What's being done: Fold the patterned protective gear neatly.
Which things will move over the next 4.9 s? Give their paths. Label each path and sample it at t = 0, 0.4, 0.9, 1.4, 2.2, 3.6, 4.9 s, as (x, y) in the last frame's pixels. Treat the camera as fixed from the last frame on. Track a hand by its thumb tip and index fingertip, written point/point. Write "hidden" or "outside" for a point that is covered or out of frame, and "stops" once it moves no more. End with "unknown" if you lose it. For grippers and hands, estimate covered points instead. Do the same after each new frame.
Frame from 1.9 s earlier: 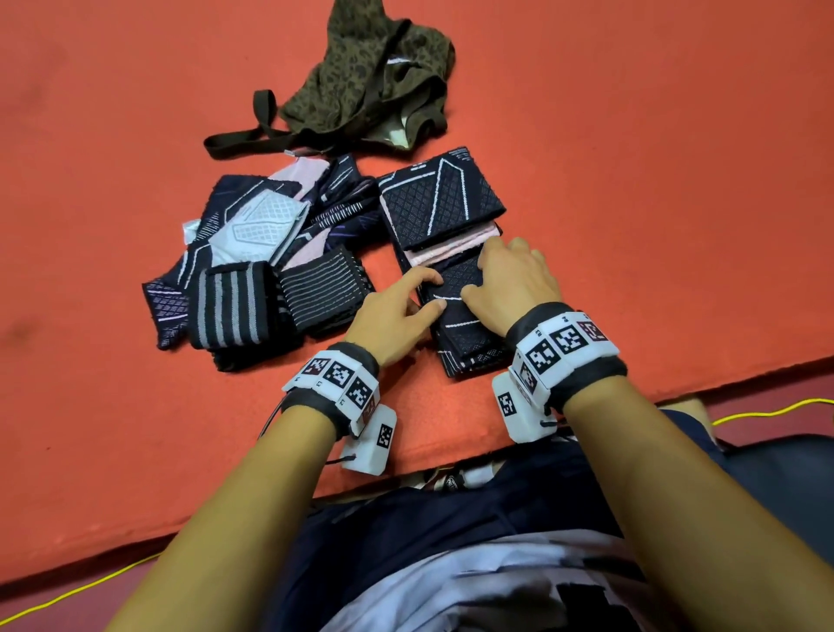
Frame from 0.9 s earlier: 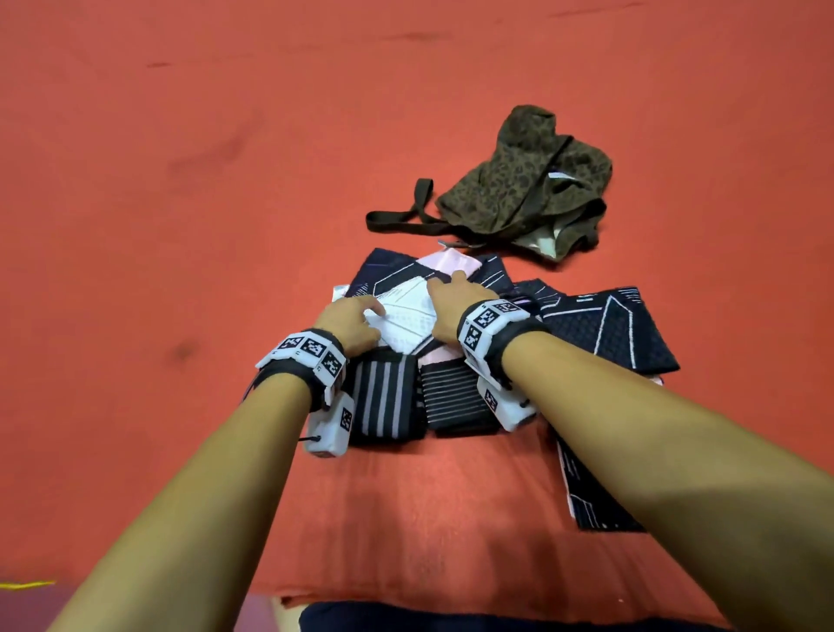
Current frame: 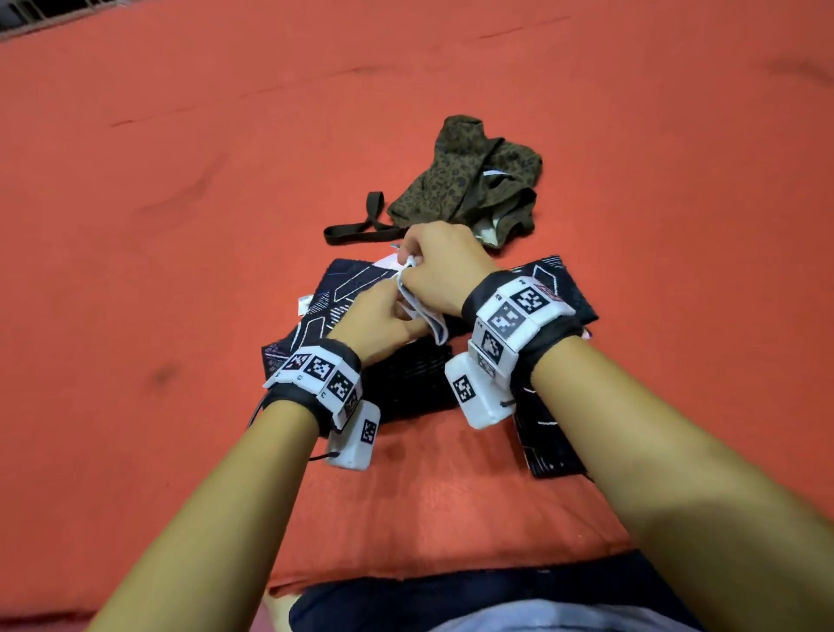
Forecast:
white patterned sleeve: (422, 302) (459, 336) (458, 344) (447, 349) (433, 430) (467, 462) (463, 443)
left hand: (429, 323)/(422, 310) (458, 350)/(453, 340) (438, 345)/(450, 344) (414, 345)/(424, 350) (411, 392)/(400, 392) (473, 399)/(471, 421) (428, 422)/(428, 406)
right hand: (421, 266)/(404, 263) (443, 281)/(433, 285) (479, 329)/(461, 301) (509, 341)/(493, 343) (457, 393)/(450, 388) (476, 435)/(485, 408) (512, 439)/(500, 428)

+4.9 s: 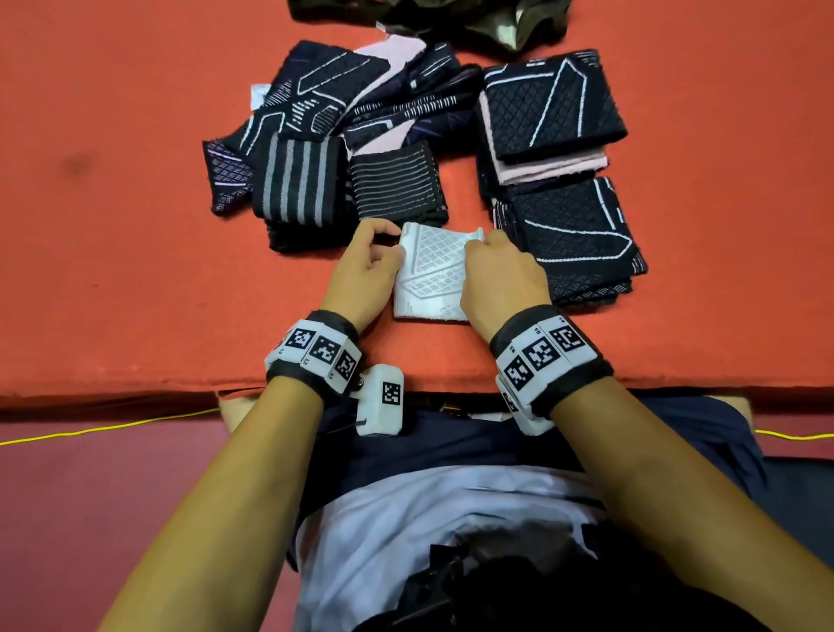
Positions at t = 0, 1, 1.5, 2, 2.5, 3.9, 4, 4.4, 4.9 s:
white patterned sleeve: (435, 272) (439, 223) (525, 189) (551, 194) (587, 222) (556, 273) stops
left hand: (399, 250)/(401, 232) (408, 225)/(422, 164) (487, 192)/(492, 143) (505, 186)/(516, 145) (538, 206)/(560, 177) (387, 87)/(400, 76) (354, 76)/(367, 63) (304, 128)/(304, 111) (307, 141)/(300, 121)
right hand: (489, 275)/(479, 264) (474, 209)/(486, 174) (577, 160)/(578, 133) (605, 161)/(599, 137) (651, 195)/(640, 178) (445, 87)/(435, 70) (415, 82)/(404, 62) (357, 95)/(356, 91) (341, 93)/(334, 99)

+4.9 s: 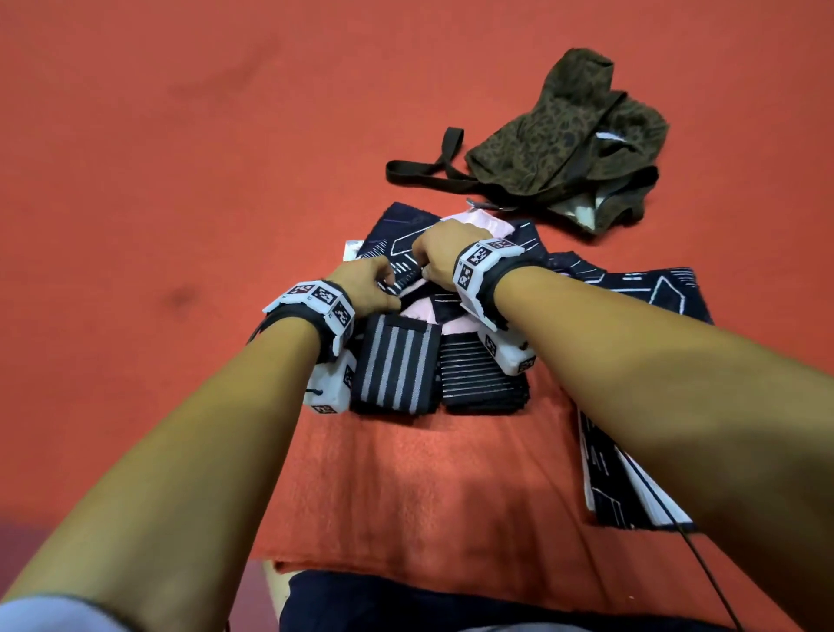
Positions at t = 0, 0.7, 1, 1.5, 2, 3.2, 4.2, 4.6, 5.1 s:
black sleeve with white lines: (401, 261) (510, 321) (537, 382) (528, 455) (500, 458) (516, 483) (532, 479) (529, 480) (526, 488)
left hand: (395, 302)/(389, 282) (480, 316)/(507, 313) (494, 405)/(521, 390) (501, 436)/(513, 395) (484, 426)/(479, 391) (521, 411)/(538, 416) (522, 415)/(533, 399) (517, 431)/(539, 421) (517, 435)/(509, 443)
right hand: (433, 266)/(425, 268) (544, 337)/(533, 334) (539, 431)/(544, 436) (544, 512)/(541, 517) (522, 464)/(508, 434) (489, 484)/(521, 500) (569, 457)/(576, 422) (551, 435)/(558, 433) (547, 445)/(552, 438)

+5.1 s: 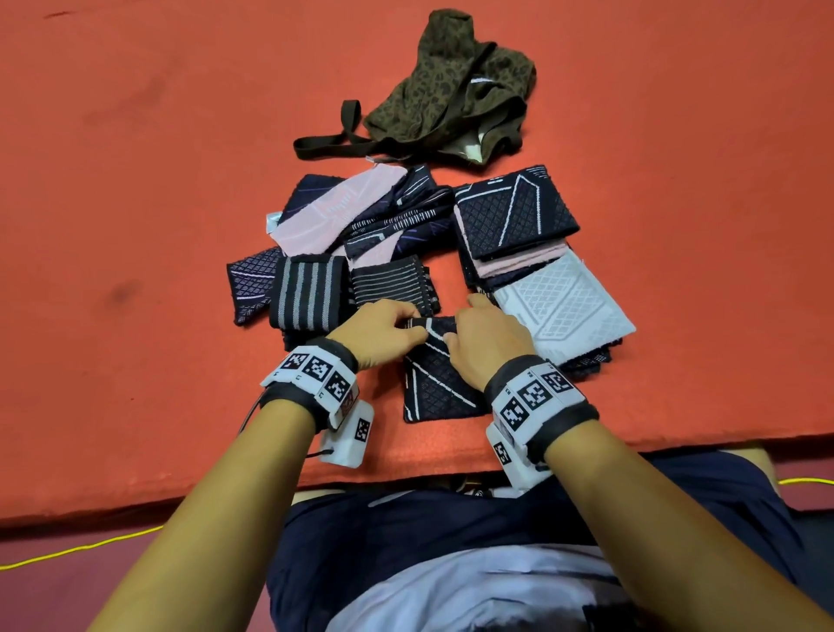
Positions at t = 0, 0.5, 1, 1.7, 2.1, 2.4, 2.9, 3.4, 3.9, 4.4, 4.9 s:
black sleeve with white lines: (440, 371) (443, 372) (447, 374) (439, 373) (438, 361) (440, 335) (451, 336) (439, 314) (473, 291) (544, 299) (544, 305)
left hand: (426, 330)/(422, 340) (418, 326)/(427, 323) (423, 334)/(421, 338) (418, 336)/(403, 338) (425, 321)/(419, 324) (427, 303)/(417, 289) (429, 308)/(441, 308) (413, 295)/(420, 283) (450, 303)/(452, 283) (518, 307)/(515, 331) (514, 301)/(498, 319)
right hand: (454, 334)/(462, 332) (453, 330)/(468, 327) (449, 334)/(467, 332) (443, 336)/(464, 334) (445, 319)/(457, 319) (462, 298)/(469, 288) (479, 296)/(486, 287) (464, 293)/(470, 302) (504, 268)/(506, 290) (580, 252)/(578, 268) (583, 280)/(598, 301)

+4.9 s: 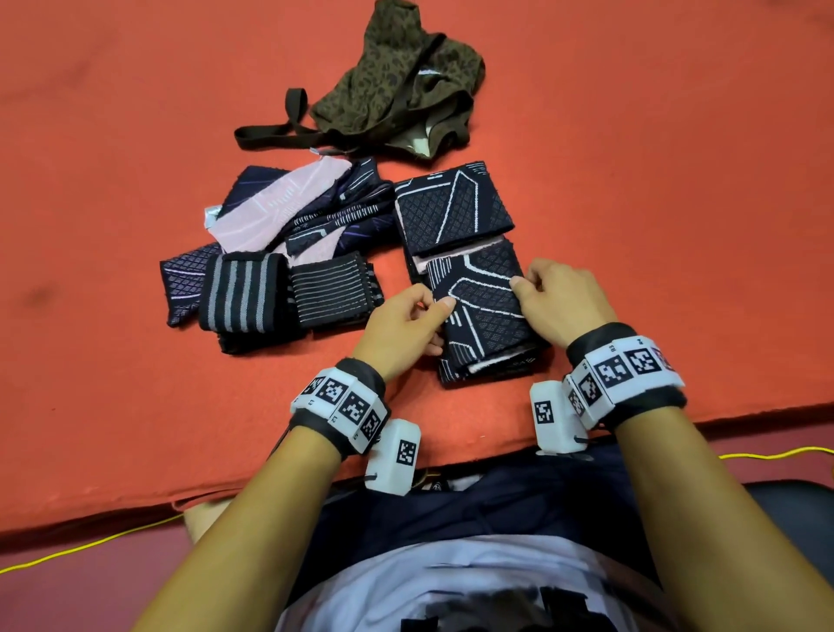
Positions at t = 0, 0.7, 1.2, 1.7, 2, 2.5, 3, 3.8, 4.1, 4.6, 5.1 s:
black sleeve with white lines: (480, 302) (460, 309) (467, 309) (465, 296) (462, 275) (456, 231) (452, 196) (448, 189) stops
pink patterned sleeve: (278, 206) (278, 206) (278, 206) (278, 206) (278, 206) (278, 206) (278, 206) (278, 206) (278, 206) (296, 180) (290, 178)
stack of folded black sleeves: (489, 369) (489, 369) (476, 373) (472, 358) (471, 335) (461, 285) (454, 242) (461, 236) stops
stack of black and pink sleeves: (451, 208) (451, 208) (451, 208) (451, 208) (448, 183) (445, 146) (445, 116) stops
left hand: (452, 298)/(436, 317) (439, 296)/(417, 305) (460, 314)/(439, 315) (458, 301)/(437, 282) (451, 282)/(442, 265) (450, 235)/(438, 225) (443, 198)/(428, 200) (382, 198)/(371, 185) (322, 196)/(312, 186) (283, 227)/(278, 204) (291, 220)/(280, 209)
right hand: (519, 277)/(532, 297) (501, 289)/(507, 299) (484, 296)/(509, 331) (480, 283)/(497, 312) (478, 262)/(493, 290) (470, 220)/(484, 250) (464, 186)/(479, 217) (418, 170)/(423, 157) (340, 191)/(341, 180) (304, 208)/(303, 198) (301, 206)/(296, 203)

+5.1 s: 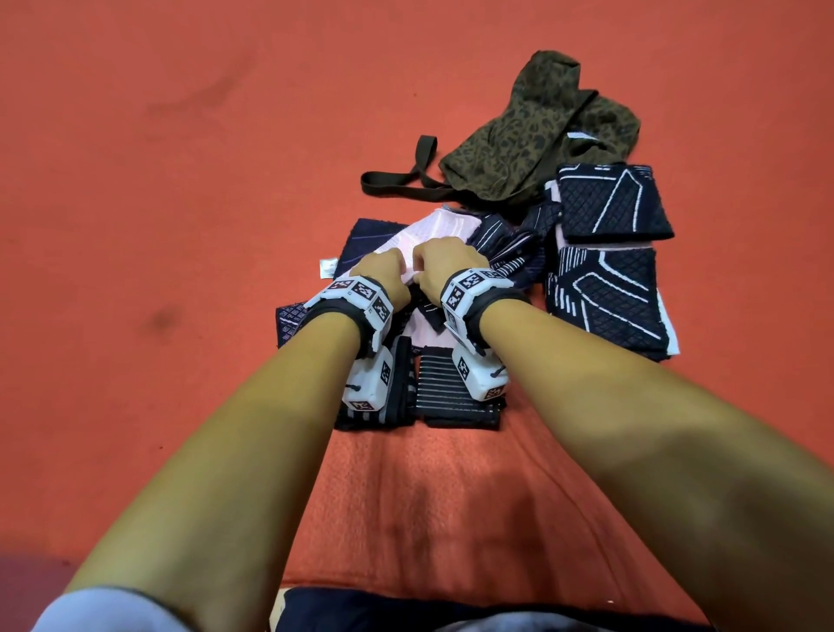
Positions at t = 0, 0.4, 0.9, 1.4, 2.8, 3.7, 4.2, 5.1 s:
pink patterned sleeve: (417, 241) (458, 256) (572, 331) (549, 417) (582, 442) (595, 440) (607, 433) (623, 427)
left hand: (411, 286)/(399, 269) (441, 277)/(442, 266) (539, 375)/(542, 347) (497, 374)/(512, 358) (585, 451)/(575, 440) (556, 432)/(556, 385) (556, 427)/(561, 387) (484, 352)/(496, 352)
right hand: (425, 276)/(420, 270) (453, 264)/(464, 261) (537, 371)/(543, 368) (547, 459)/(542, 449) (592, 412)/(604, 448) (653, 452)/(654, 427) (664, 427)/(660, 398) (498, 417)/(506, 416)

